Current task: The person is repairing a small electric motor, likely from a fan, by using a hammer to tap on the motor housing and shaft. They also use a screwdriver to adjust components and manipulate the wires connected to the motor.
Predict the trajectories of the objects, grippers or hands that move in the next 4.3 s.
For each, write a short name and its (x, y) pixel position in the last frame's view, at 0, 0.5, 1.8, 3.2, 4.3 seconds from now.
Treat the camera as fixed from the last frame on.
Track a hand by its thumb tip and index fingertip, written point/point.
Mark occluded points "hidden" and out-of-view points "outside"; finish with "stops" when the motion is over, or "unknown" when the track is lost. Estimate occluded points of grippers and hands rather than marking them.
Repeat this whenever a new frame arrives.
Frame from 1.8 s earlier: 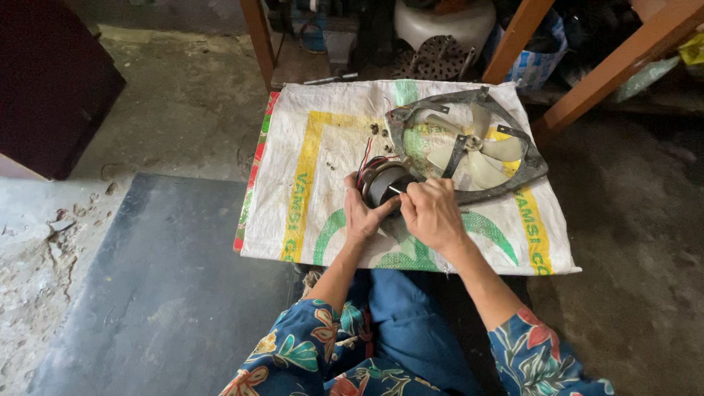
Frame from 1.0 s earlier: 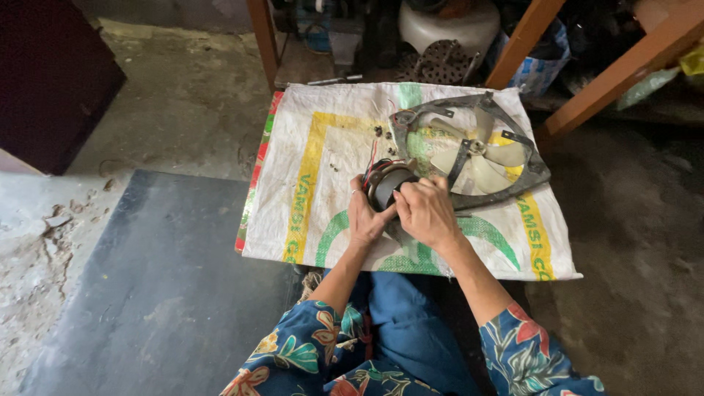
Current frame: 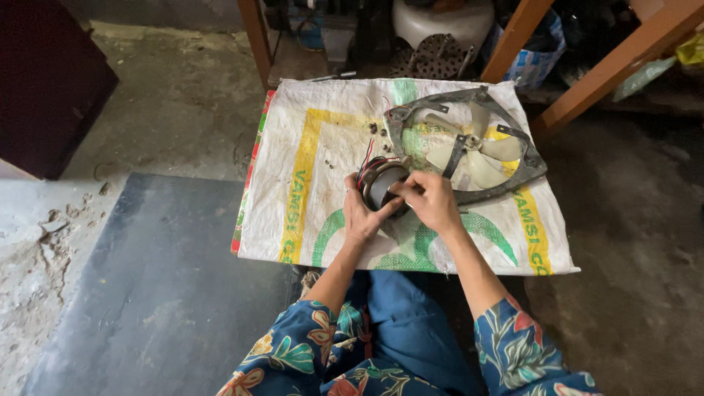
right hand: (393, 186)/(406, 194) (457, 189)/(449, 192) (320, 150)/(320, 146) (388, 149)/(382, 146) (361, 161)/(361, 162)

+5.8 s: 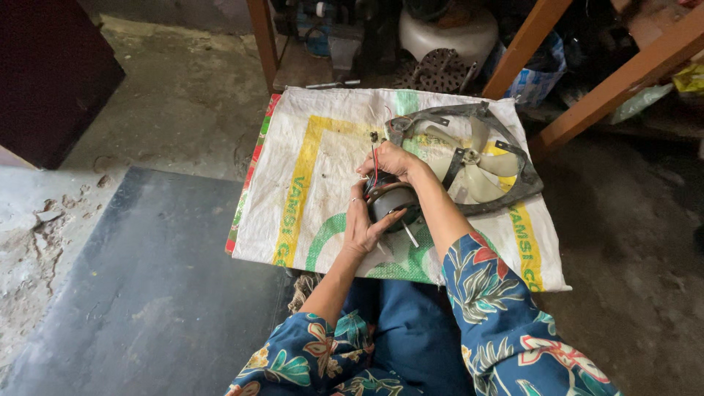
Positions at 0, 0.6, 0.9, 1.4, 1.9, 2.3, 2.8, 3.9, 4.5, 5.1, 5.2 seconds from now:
right hand: (362, 171)/(363, 172) (355, 160)/(367, 172) (360, 164)/(364, 171) (361, 170)/(364, 173) (357, 160)/(369, 170) (358, 151)/(373, 173) (359, 150)/(373, 172) (363, 144)/(371, 172) (363, 140)/(373, 170) (367, 167)/(367, 173) (368, 171)/(367, 174)

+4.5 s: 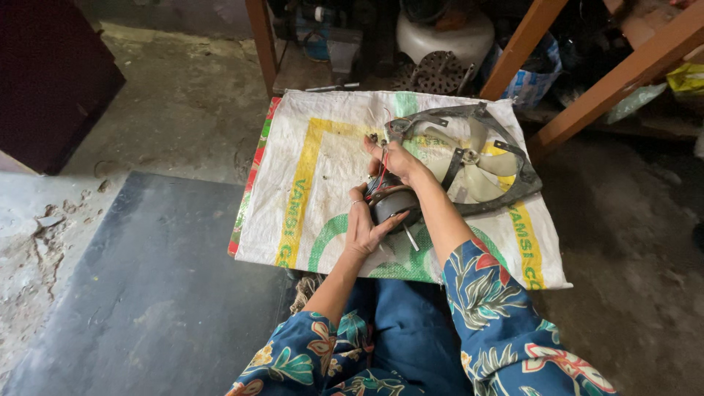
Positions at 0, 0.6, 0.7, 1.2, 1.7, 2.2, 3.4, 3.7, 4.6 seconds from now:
right hand: (364, 140)/(374, 170) (368, 168)/(368, 173) (369, 171)/(368, 174) (367, 168)/(369, 173) (367, 172)/(369, 173) (364, 172)/(372, 173) (359, 156)/(373, 172) stops

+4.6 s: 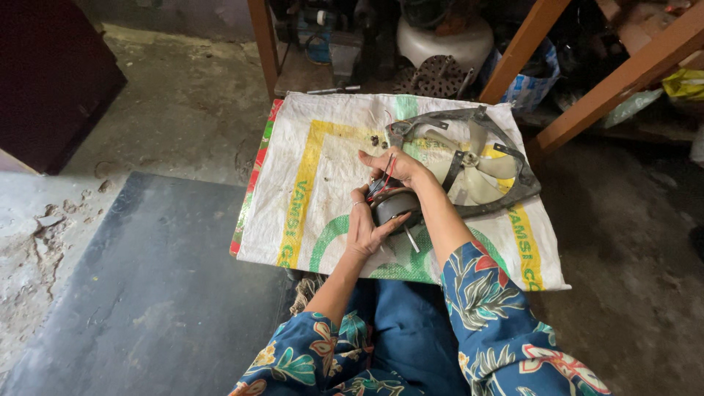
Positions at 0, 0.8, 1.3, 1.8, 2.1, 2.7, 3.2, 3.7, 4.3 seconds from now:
right hand: (362, 157)/(375, 178) (363, 152)/(380, 178) (363, 152)/(377, 177) (363, 151)/(378, 176) (363, 152)/(378, 176) (398, 130)/(399, 138) (571, 285)/(586, 284) (485, 391)/(515, 395) (472, 390)/(490, 386)

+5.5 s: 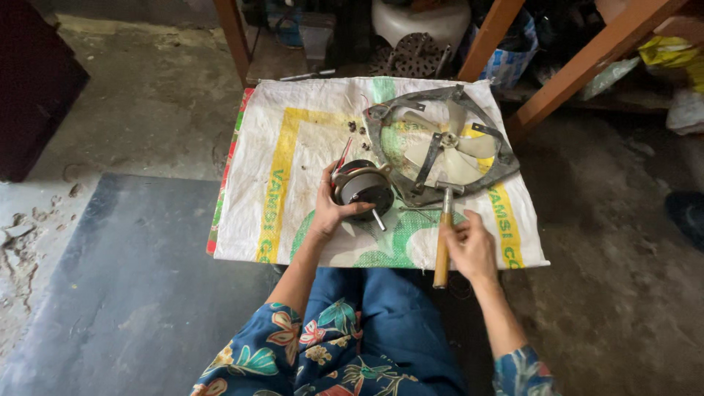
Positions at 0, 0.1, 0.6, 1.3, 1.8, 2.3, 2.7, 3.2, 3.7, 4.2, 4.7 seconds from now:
black electric motor with wires: (362, 189) (362, 189) (360, 177) (359, 174) (358, 175) (358, 173) (356, 171) (358, 174) (362, 177) (359, 178) (357, 172)
wooden-handled hammer: (444, 235) (444, 232) (457, 209) (422, 208) (415, 213) (403, 228) (396, 231) (394, 233) (405, 210) (397, 208) (394, 215)
left hand: (369, 209)/(344, 160) (368, 209)/(344, 160) (348, 171)/(345, 161) stops
right hand: (443, 227)/(461, 212) (435, 232)/(455, 224) (441, 223)/(461, 210) (415, 213)/(417, 185) (412, 215)/(418, 190) (406, 231)/(406, 205) (398, 235)/(399, 208) (396, 237)/(394, 211) (400, 209)/(406, 183) (397, 212)/(401, 186) (395, 222)/(398, 197)

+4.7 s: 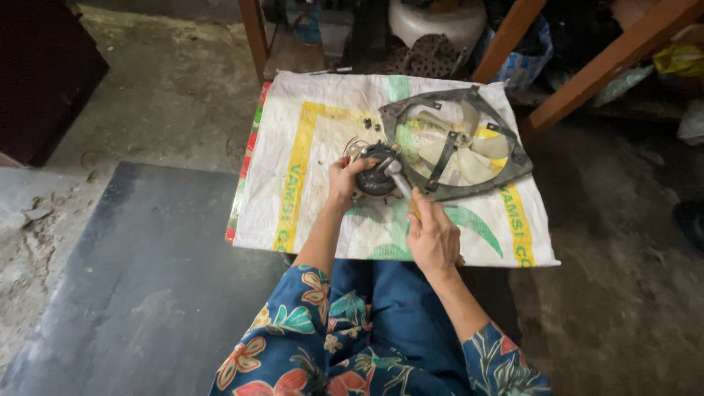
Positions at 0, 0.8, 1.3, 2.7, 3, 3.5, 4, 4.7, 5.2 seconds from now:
wooden-handled hammer: (417, 209) (436, 214) (446, 228) (445, 242) (445, 242) (445, 242) (445, 242) (445, 242) (432, 216)
left hand: (367, 164)/(373, 160) (370, 171)/(371, 162) (391, 191)/(363, 128) (387, 202)/(371, 133) (384, 205)/(369, 132) (385, 204)/(383, 152) (370, 192)/(345, 172) (351, 170)/(368, 163) (361, 193)/(366, 171)
right hand: (413, 219)/(418, 195) (423, 218)/(438, 201) (435, 221)/(443, 208) (396, 177)/(406, 161) (398, 168)/(405, 160) (386, 205)/(407, 156) (391, 199)/(396, 152) (411, 184)/(406, 149) (423, 228)/(440, 226)

